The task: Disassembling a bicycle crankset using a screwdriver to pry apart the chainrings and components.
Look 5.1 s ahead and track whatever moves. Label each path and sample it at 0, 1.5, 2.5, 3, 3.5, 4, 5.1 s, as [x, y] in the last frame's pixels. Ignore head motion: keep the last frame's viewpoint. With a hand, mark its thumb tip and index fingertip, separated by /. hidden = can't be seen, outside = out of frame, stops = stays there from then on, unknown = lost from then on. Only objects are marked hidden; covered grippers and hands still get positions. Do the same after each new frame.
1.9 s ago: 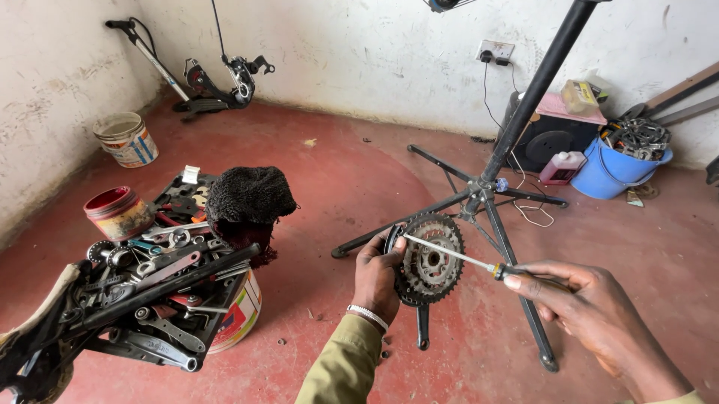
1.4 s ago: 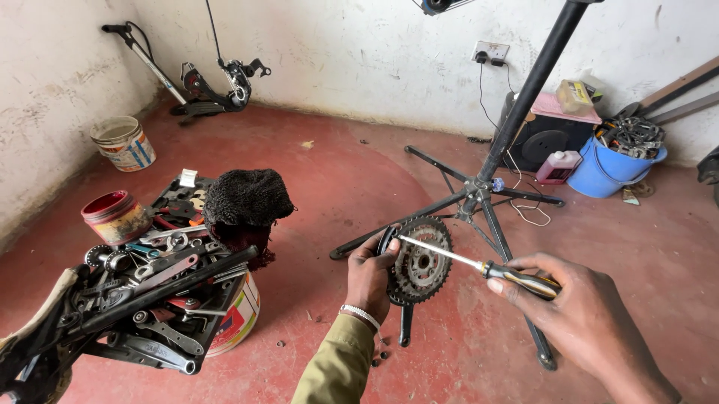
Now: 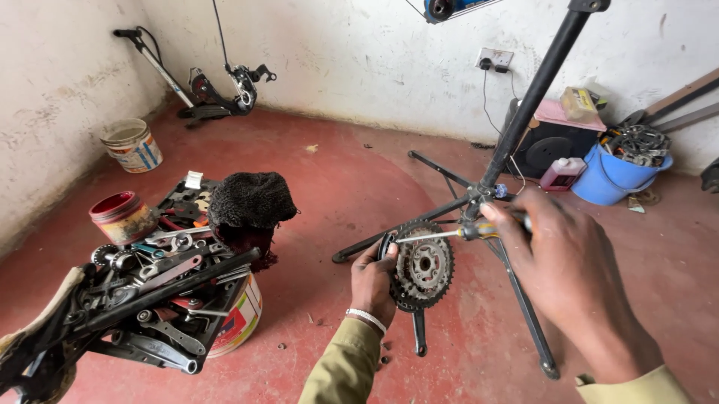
bicycle crankset with black crank arm: [422, 265] [435, 276] [431, 267] [420, 248] [416, 243] [416, 233] [426, 251]
screwdriver with black and yellow handle: [465, 231] [471, 231] [503, 224] [493, 241] [509, 226] [535, 261] [502, 345]
curved black chainguard fragment: [384, 244] [384, 250] [379, 254] [369, 253] [366, 254] [365, 248] [370, 249]
left hand: [396, 245]/[397, 234] [405, 257]/[395, 243] [396, 251]/[396, 250] [380, 247]/[385, 243] [377, 248]/[382, 240] [377, 242]/[380, 235] [386, 246]/[391, 253]
right hand: [489, 212]/[511, 223] [502, 228]/[499, 209] [544, 192]/[555, 198] [525, 212]/[537, 218] [548, 196]/[559, 202] [569, 250]/[567, 259] [444, 304]/[451, 294]

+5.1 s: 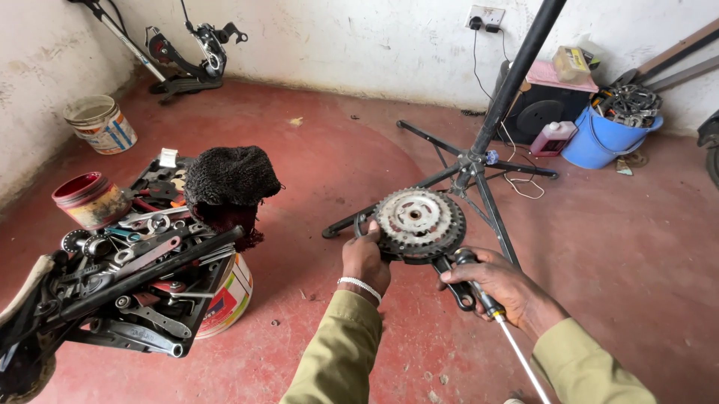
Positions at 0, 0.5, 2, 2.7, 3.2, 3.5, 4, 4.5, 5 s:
bicycle crankset with black crank arm: [417, 223] [425, 205] [428, 216] [429, 224] [432, 234] [430, 233] [419, 231] stops
screwdriver with black and yellow handle: [497, 315] [496, 307] [552, 210] [470, 198] [472, 196] [448, 202] [437, 202] stops
curved black chainguard fragment: [359, 224] [372, 249] [345, 275] stops
left hand: [376, 220]/[381, 228] [358, 216]/[381, 215] [379, 208]/[419, 194] [379, 213]/[421, 200] [383, 222]/[424, 211] [379, 228]/[423, 211] [370, 230]/[408, 211] [366, 225]/[403, 207] [368, 225]/[401, 211]
right hand: [437, 277]/[444, 266] [449, 249]/[451, 239] [667, 143]/[637, 176] [524, 122]/[519, 128] [484, 132]/[469, 176] [460, 125]/[465, 128] [427, 142]/[430, 112] [435, 134]/[457, 120] [442, 132]/[450, 123]

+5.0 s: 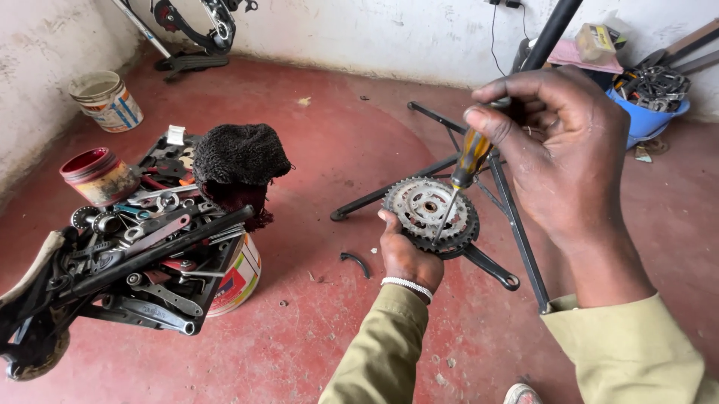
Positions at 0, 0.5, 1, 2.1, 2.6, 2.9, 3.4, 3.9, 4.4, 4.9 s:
bicycle crankset with black crank arm: [430, 213] [433, 219] [433, 219] [427, 208] [426, 198] [423, 191] [423, 175] [446, 164] [436, 156] [445, 164]
screwdriver with black and yellow handle: [460, 182] [458, 183] [470, 185] [484, 162] [533, 161] [479, 198] [444, 192] [475, 175] [467, 173] [454, 186]
left hand: [382, 208]/[416, 195] [382, 211]/[416, 201] [382, 211]/[411, 205] [377, 193]/[412, 189] [377, 175]/[411, 175] [368, 169]/[408, 174] [373, 150]/[418, 163] [463, 176]/[455, 182] [432, 175]/[434, 189] [425, 166]/[435, 176]
right hand: [474, 107]/[483, 97] [480, 107]/[485, 88] [475, 116]/[517, 97] [527, 110]/[565, 73] [592, 146]/[591, 145] [516, 182]/[511, 208] [450, 228]/[454, 230] [448, 216]/[467, 226] [442, 211]/[459, 222] [437, 228]/[445, 238]

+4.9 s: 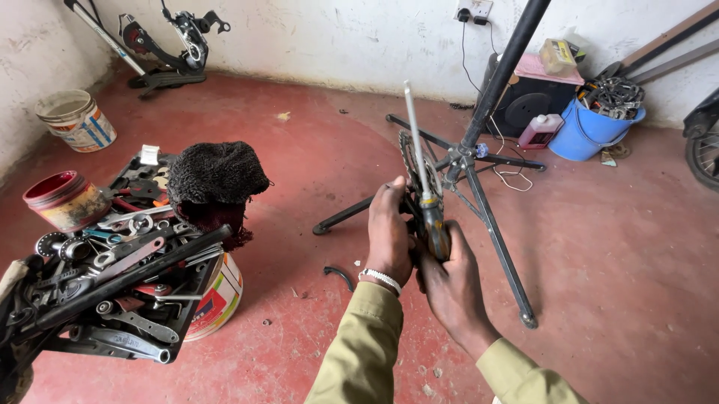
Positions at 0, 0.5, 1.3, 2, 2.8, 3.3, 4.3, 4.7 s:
bicycle crankset with black crank arm: [419, 177] [434, 195] [431, 195] [420, 198] [411, 203] [401, 207] [359, 179] [398, 205]
screwdriver with black and yellow handle: [428, 199] [423, 208] [408, 209] [453, 200] [497, 182] [496, 182] [418, 193] [439, 205]
left hand: [400, 181]/[410, 189] [422, 193]/[424, 205] [416, 195]/[423, 209] [364, 175]/[384, 198] [369, 190]/[372, 201] [365, 212]/[365, 218] [336, 188]/[354, 175] [392, 195]/[393, 203]
right hand: [414, 241]/[423, 250] [408, 249]/[420, 249] [405, 258]/[417, 258] [441, 251]/[452, 251] [450, 228]/[469, 237] [443, 242]/[462, 247] [402, 235]/[400, 237] [412, 243]/[421, 255]

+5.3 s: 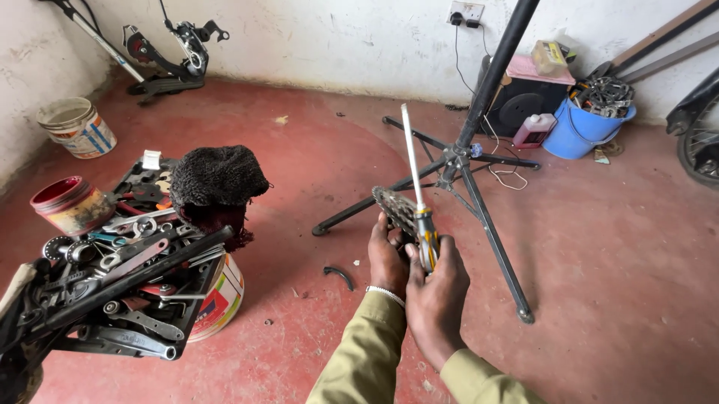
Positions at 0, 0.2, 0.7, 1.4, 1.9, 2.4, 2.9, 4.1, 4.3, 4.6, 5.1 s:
bicycle crankset with black crank arm: [400, 211] [410, 205] [390, 211] [388, 221] [391, 228] [394, 228] [412, 232] [451, 255] [458, 257] [457, 265] [468, 263]
screwdriver with black and yellow handle: [422, 211] [407, 221] [461, 232] [469, 252] [483, 250] [486, 243] [502, 211] [457, 195] [474, 201] [486, 204] [498, 195]
left hand: [383, 213]/[402, 215] [386, 207]/[391, 217] [367, 202]/[378, 221] [366, 198]/[369, 218] [386, 206]/[401, 216] [390, 202]/[385, 223] [397, 210]/[389, 227] [413, 244]/[413, 258] [420, 244]/[419, 259] [426, 252]/[421, 267] [432, 250]/[427, 265]
right hand: [412, 246]/[427, 256] [412, 261]/[421, 258] [477, 258]/[478, 279] [492, 258]/[472, 256] [511, 243]/[486, 276] [508, 264]/[494, 244] [564, 170]/[560, 183] [505, 112]/[479, 113] [548, 94]/[513, 128] [594, 107]/[540, 141] [570, 95]/[528, 124]

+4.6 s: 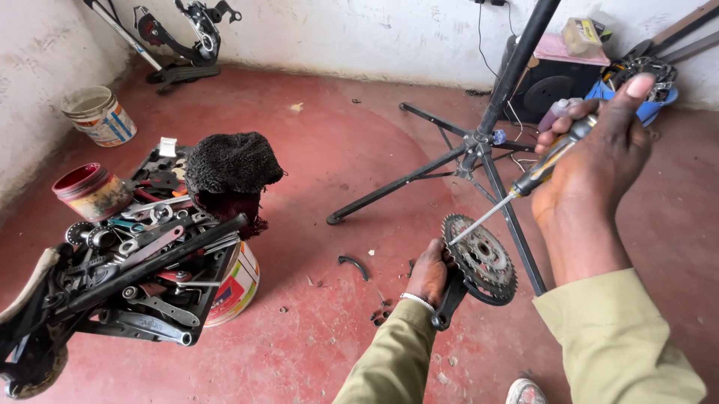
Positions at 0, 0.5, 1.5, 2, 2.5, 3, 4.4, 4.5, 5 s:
bicycle crankset with black crank arm: [479, 257] [490, 256] [484, 240] [482, 241] [482, 239] [485, 241] [488, 243] [485, 241] [472, 232]
screwdriver with black and yellow handle: [516, 192] [528, 183] [509, 157] [498, 161] [481, 171] [487, 168] [501, 161] [504, 166] [498, 158]
left hand: [445, 242]/[440, 258] [451, 241]/[446, 256] [444, 223]/[438, 233] [441, 226]/[436, 240] [442, 227]/[433, 246] [441, 222]/[435, 249] [448, 223]/[453, 230] [448, 228]/[444, 240] [422, 201]/[449, 222]
right hand: [651, 80]/[582, 122] [620, 68]/[566, 103] [558, 92]/[594, 56] [545, 93]/[559, 64] [531, 96]/[515, 67] [546, 85]/[541, 62] [567, 80]/[558, 55] [543, 81]/[569, 65] [531, 93]/[570, 56]

